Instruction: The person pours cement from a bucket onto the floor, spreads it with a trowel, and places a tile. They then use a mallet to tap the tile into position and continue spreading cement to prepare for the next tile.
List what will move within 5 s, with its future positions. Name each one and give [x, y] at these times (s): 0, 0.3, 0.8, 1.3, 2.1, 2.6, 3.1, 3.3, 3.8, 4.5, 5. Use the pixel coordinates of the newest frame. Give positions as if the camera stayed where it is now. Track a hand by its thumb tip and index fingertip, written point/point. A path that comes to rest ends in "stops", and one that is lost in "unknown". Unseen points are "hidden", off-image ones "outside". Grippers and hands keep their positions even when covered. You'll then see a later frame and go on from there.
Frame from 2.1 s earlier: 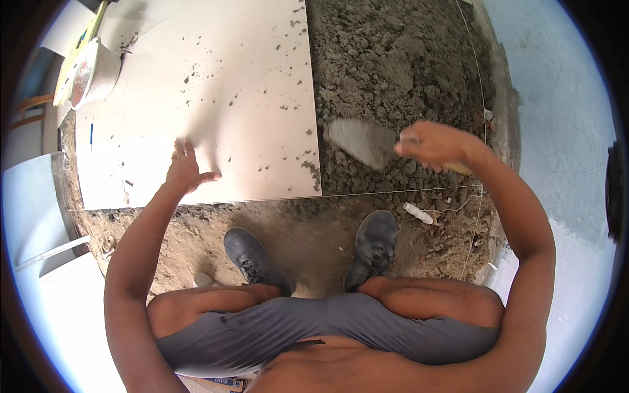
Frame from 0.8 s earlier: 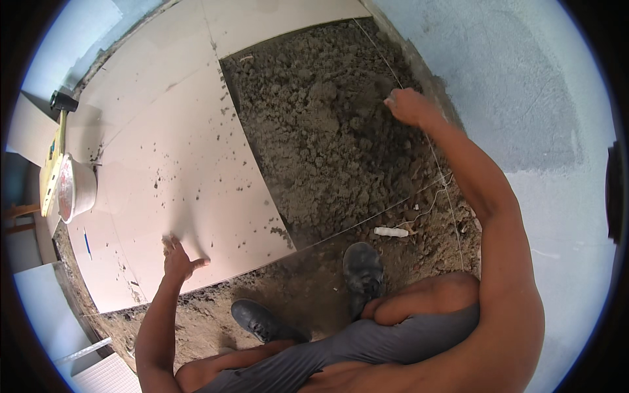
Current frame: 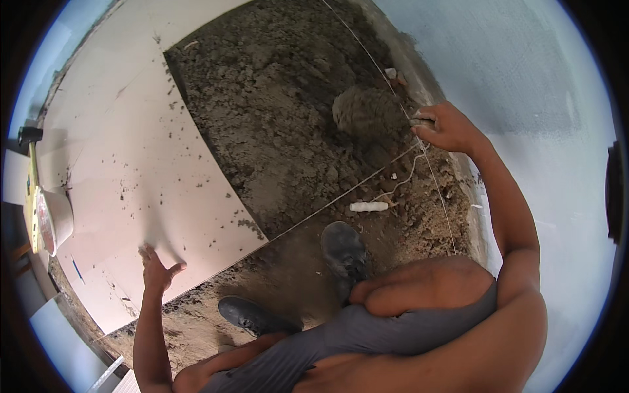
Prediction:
steel trowel with wooden handle: [383, 116] [414, 88] [421, 155] [378, 160] [387, 171] [392, 228] stops
right hand: [416, 128]/[420, 118] [434, 119]/[440, 111] [436, 177]/[440, 178] [395, 185]/[398, 176] [389, 202]/[394, 196] [447, 159]/[447, 151] [436, 133]/[438, 129] [437, 133]/[438, 129] [438, 133]/[437, 129] [436, 133]/[437, 132] [436, 136]/[435, 134]

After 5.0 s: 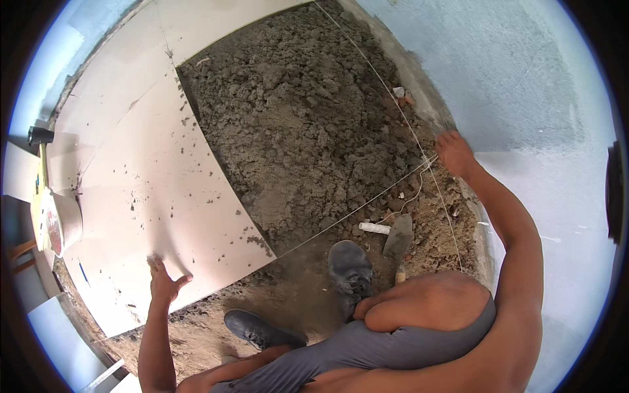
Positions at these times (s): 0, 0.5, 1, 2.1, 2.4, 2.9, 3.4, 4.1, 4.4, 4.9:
steel trowel with wooden handle: [398, 246] [398, 246] [413, 248] [416, 235] [170, 366] outside outside outside outside hidden
right hand: [442, 153]/[441, 151] [408, 273]/[420, 262] [414, 278]/[425, 270] [436, 264]/[456, 261] outside outside outside outside unknown

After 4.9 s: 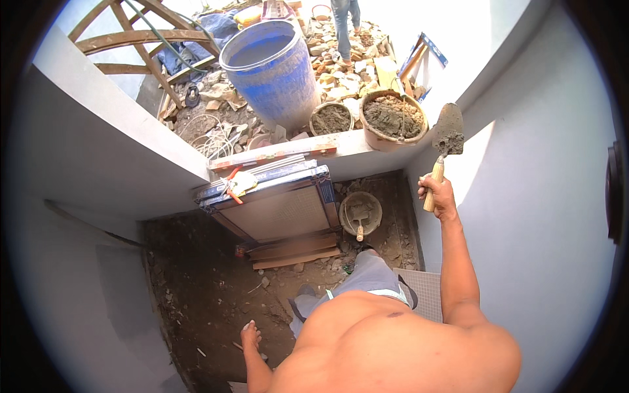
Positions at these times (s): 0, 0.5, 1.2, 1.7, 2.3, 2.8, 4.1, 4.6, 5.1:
steel trowel with wooden handle: [444, 149] [411, 80] [411, 88] [397, 104] [281, 235] hidden outside outside outside
orange plastic cement bucket: [393, 121] [393, 121] [391, 124] [381, 184] [273, 259] hidden outside outside outside
left hand: [252, 321]/[253, 324] [339, 339]/[340, 345] [332, 331]/[332, 338] [331, 356]/[337, 358] outside outside outside unknown
right hand: [424, 180]/[425, 177] [403, 81]/[395, 85] [408, 83]/[407, 88] [393, 103]/[395, 114] [268, 232]/[271, 231] [210, 284]/[212, 282] outside outside outside

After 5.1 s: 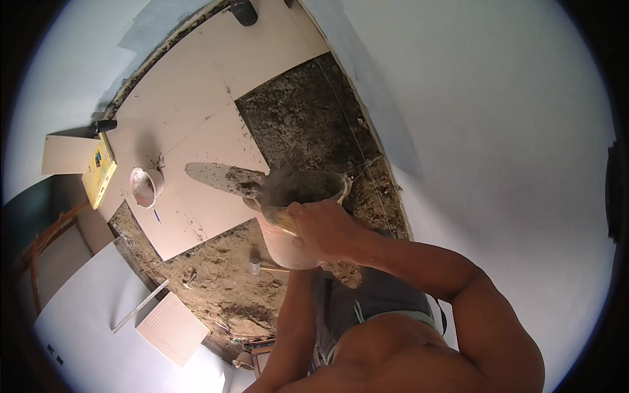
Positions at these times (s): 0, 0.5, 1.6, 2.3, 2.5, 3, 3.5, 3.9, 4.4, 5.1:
steel trowel with wooden handle: [251, 189] [260, 144] [258, 243] [315, 211] [341, 189] [332, 141] [298, 133] [270, 106] [329, 101] [321, 130]
orange plastic cement bucket: [299, 220] [299, 205] [250, 258] [221, 287] [226, 287] [227, 278] stops
right hand: [302, 243]/[303, 222] [303, 206]/[303, 186] [277, 275]/[278, 264] [325, 238]/[333, 222] [348, 213]/[358, 206] [335, 153]/[344, 155] [303, 141]/[311, 144] [283, 114]/[288, 108] [337, 116]/[349, 111] [325, 136]/[336, 140]

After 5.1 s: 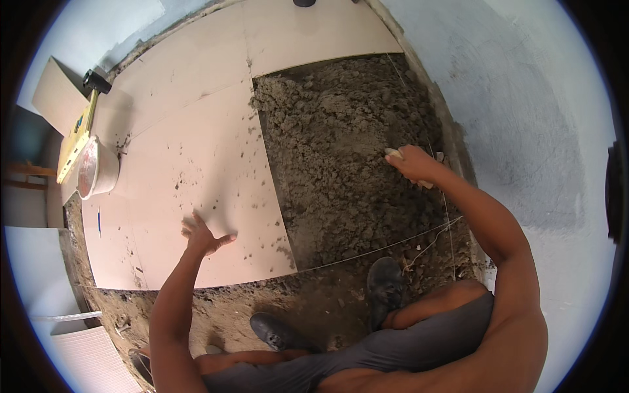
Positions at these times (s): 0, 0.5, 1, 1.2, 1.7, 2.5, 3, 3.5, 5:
steel trowel with wooden handle: [381, 147] [361, 127] [333, 61] [366, 86] [299, 94] [285, 76] [338, 72] [356, 68] [284, 74]
right hand: [388, 158]/[404, 170] [380, 134]/[392, 147] [357, 88]/[361, 77] [383, 101]/[387, 91] [308, 88]/[314, 99] [304, 70]/[306, 66] [349, 69]/[362, 72] [366, 72]/[374, 69] [291, 76]/[305, 85]

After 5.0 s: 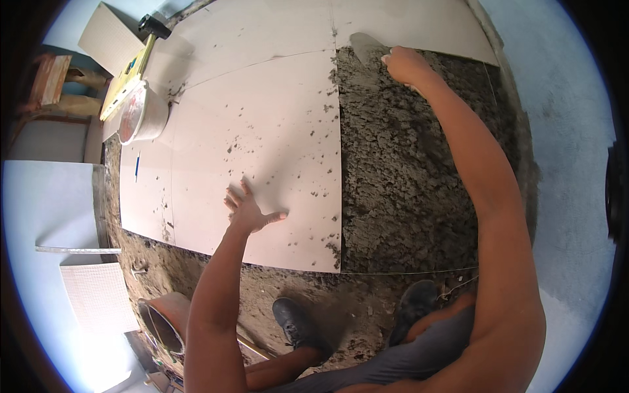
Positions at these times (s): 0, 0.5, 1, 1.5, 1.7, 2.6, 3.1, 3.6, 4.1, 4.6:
steel trowel with wooden handle: [375, 54] [369, 82] [329, 121] [370, 84] [401, 82] [456, 82] [395, 129] [376, 119] [439, 181] [422, 173]
right hand: [383, 58]/[396, 73] [381, 83]/[398, 89] [344, 124]/[351, 122] [381, 83]/[382, 95] [410, 83]/[411, 95] [465, 87]/[459, 97] [411, 130]/[416, 125] [394, 123]/[404, 124] [459, 191]/[462, 190] [433, 186]/[438, 180]

